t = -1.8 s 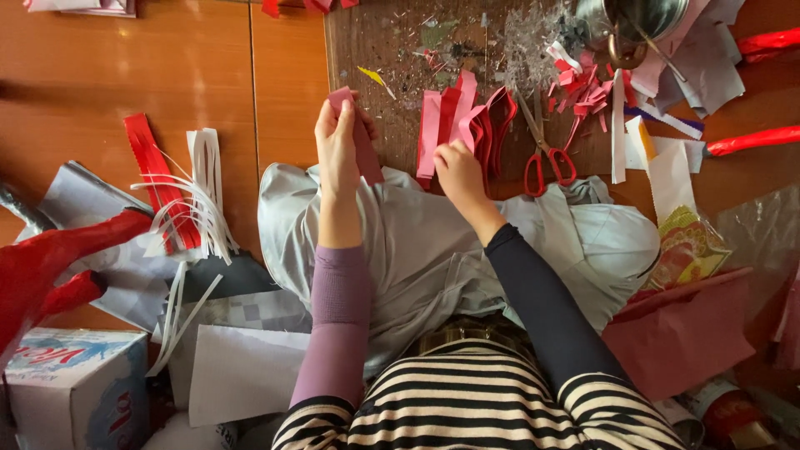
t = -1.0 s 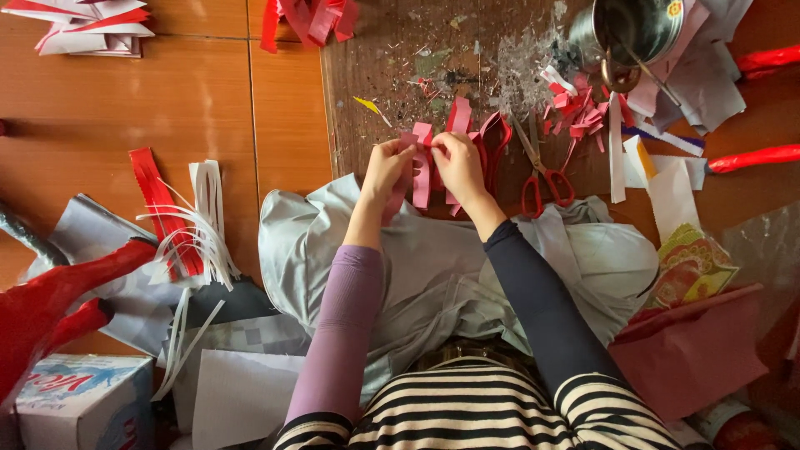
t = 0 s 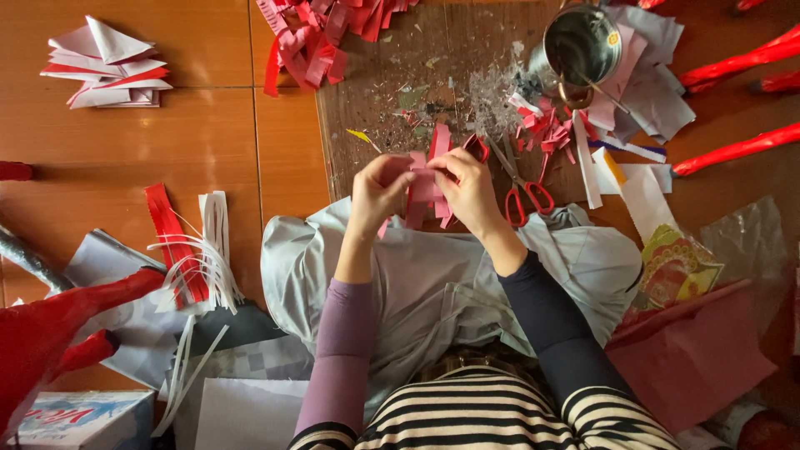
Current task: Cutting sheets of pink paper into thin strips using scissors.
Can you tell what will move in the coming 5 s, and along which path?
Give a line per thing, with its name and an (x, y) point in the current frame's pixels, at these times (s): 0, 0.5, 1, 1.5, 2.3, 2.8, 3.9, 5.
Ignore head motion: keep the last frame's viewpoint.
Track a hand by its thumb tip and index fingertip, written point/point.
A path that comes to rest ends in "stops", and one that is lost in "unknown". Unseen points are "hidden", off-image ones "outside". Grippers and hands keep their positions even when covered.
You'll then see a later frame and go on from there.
red-handled scissors: (518, 183) (518, 183) (518, 183) (518, 183) (518, 183) (509, 178) (464, 248) (473, 243)
folded pink paper strips: (399, 194) (401, 192) (406, 200) (409, 204) (383, 201) (379, 197) (394, 210) (402, 216)
single pink paper strip: (422, 185) (423, 185) (425, 257) hidden hidden hidden hidden hidden
left hand: (413, 174)/(410, 161) (414, 177)/(414, 176) (402, 165)/(417, 165) (409, 169)/(425, 169) (349, 152)/(366, 156) (352, 151)/(366, 158) (384, 169)/(403, 175) (408, 180)/(420, 194)
right hand: (433, 173)/(431, 165) (435, 174)/(434, 169) (415, 209)/(414, 208) (418, 167)/(424, 164) (402, 228)/(407, 241) (511, 207)/(511, 173) (462, 281)/(449, 256) (488, 256)/(454, 255)

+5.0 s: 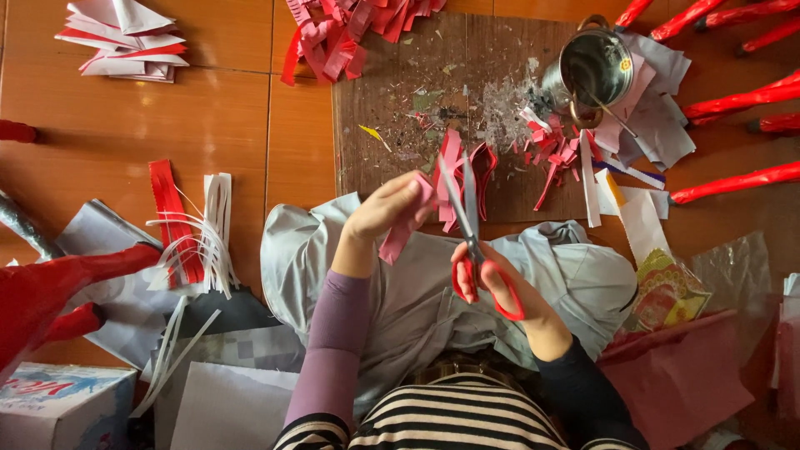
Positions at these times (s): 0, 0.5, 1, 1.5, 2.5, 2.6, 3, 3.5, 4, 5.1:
red-handled scissors: (475, 250) (465, 262) (472, 256) (469, 248) (460, 244) stops
folded pink paper strips: (406, 219) (402, 216) (407, 227) (423, 215) (436, 221) (436, 220) (440, 218) (442, 216) (446, 215) (449, 208)
left hand: (415, 184)/(425, 199) (396, 175)/(417, 183) (434, 204)/(433, 226) (431, 195)/(438, 208) (443, 215)/(437, 232) stops
right hand: (492, 263)/(456, 261) (476, 288)/(448, 277) (490, 269)/(451, 271) (456, 263)/(459, 239) (458, 257)/(457, 248) stops

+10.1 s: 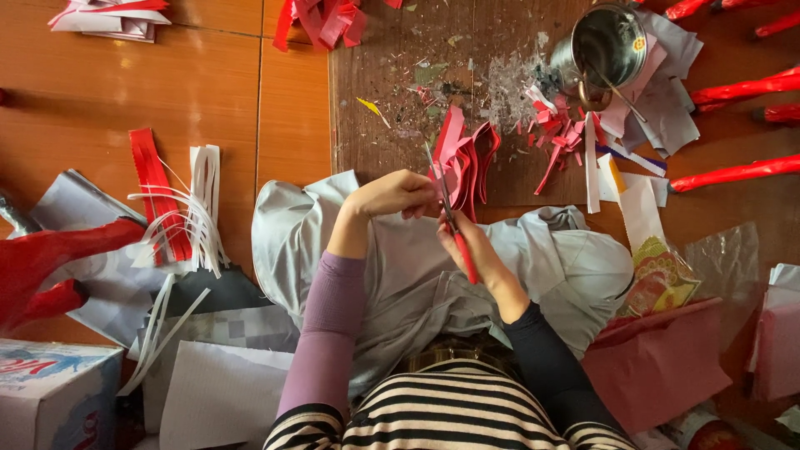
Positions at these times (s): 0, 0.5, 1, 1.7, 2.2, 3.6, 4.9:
red-handled scissors: (451, 220) (452, 219) (450, 217) (449, 217) (447, 218) (447, 214) (419, 203)
folded pink paper strips: (440, 181) (438, 182) (433, 180) (431, 177) (431, 175) (436, 171) (409, 156)
left hand: (435, 195)/(434, 209) (432, 192)/(429, 207) (435, 194)/(437, 207) (433, 189)/(430, 203) (430, 186)/(431, 198) (435, 177)/(433, 180) (401, 160)/(403, 162)
right hand: (442, 233)/(442, 225) (440, 230)/(440, 229) (439, 229)/(439, 225) (439, 226)/(438, 225) (438, 225)/(437, 226) (437, 221)/(437, 226) (412, 207)/(414, 202)

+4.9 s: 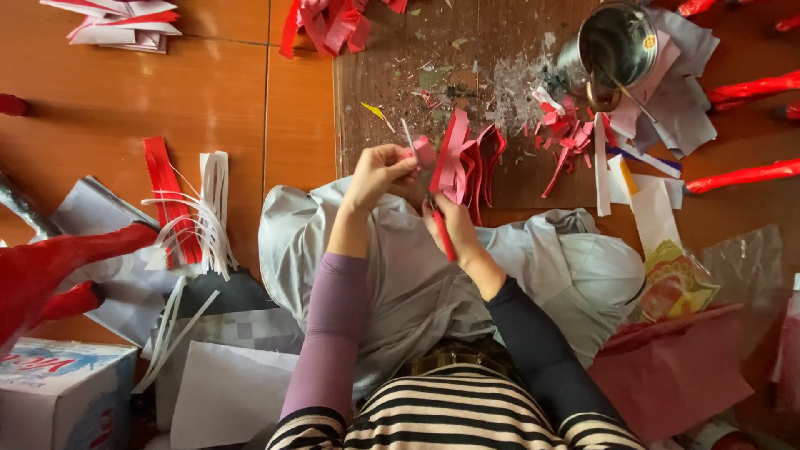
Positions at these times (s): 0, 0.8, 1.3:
red-handled scissors: (431, 201) (443, 191) (506, 160)
folded pink paper strips: (421, 154) (398, 103) (360, 79)
left hand: (413, 158)/(415, 160) (430, 204)/(431, 196) (356, 119)/(335, 87)
right hand: (424, 206)/(426, 201) (440, 203)/(441, 189) (517, 151)/(505, 174)

